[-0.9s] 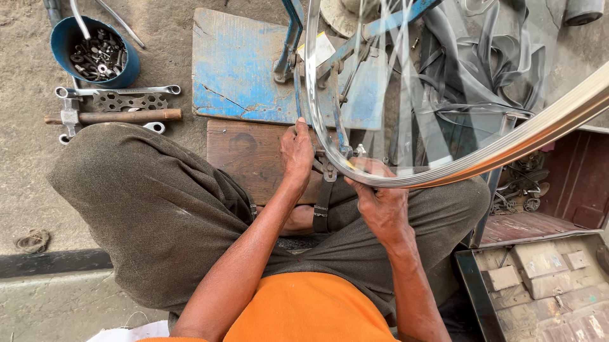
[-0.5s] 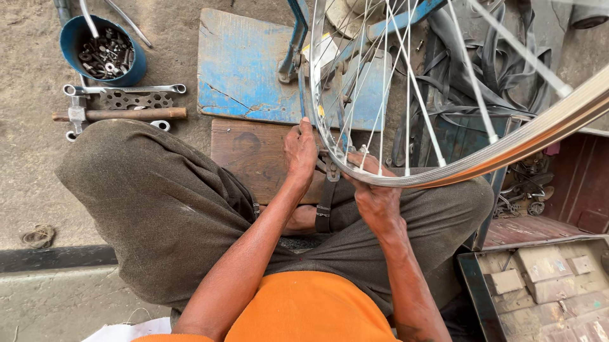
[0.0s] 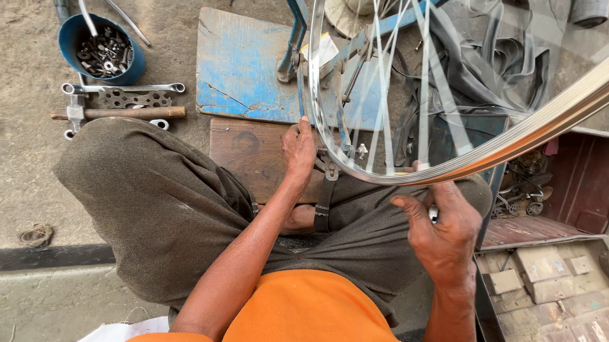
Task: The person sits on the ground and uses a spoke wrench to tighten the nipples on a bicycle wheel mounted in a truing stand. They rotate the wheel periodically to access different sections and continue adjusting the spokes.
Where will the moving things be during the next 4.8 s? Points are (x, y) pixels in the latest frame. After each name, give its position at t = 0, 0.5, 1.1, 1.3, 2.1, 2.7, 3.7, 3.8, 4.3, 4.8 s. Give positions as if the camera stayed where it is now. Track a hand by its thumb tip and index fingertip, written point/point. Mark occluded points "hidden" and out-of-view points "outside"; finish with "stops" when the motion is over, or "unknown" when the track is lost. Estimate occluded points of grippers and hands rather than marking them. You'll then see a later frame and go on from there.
spoked metal bicycle wheel: (440, 76) (439, 75) (444, 77) (445, 77) (453, 72) (454, 74) (453, 79) (455, 78) (452, 78) (447, 76)
round metal spoke wrench: (433, 215) (430, 206) (403, 202) (397, 200) (374, 190) (361, 131) (358, 133) (360, 132) (357, 126) (350, 128)
left hand: (303, 117)/(313, 138) (303, 117)/(313, 139) (303, 118)/(314, 137) (303, 116)/(311, 133) (358, 99)/(336, 75) (364, 111)/(343, 83) (355, 105)/(335, 118) (357, 110)/(340, 122) (359, 110)/(349, 124) (360, 114)/(353, 119)
right hand: (394, 195)/(416, 163) (393, 187)/(414, 159) (380, 183)/(379, 171) (361, 182)/(367, 166) (378, 172)/(375, 163) (368, 142)/(373, 121) (371, 136)/(372, 123) (375, 134)/(375, 123) (377, 129)/(374, 119) (356, 136)/(361, 118)

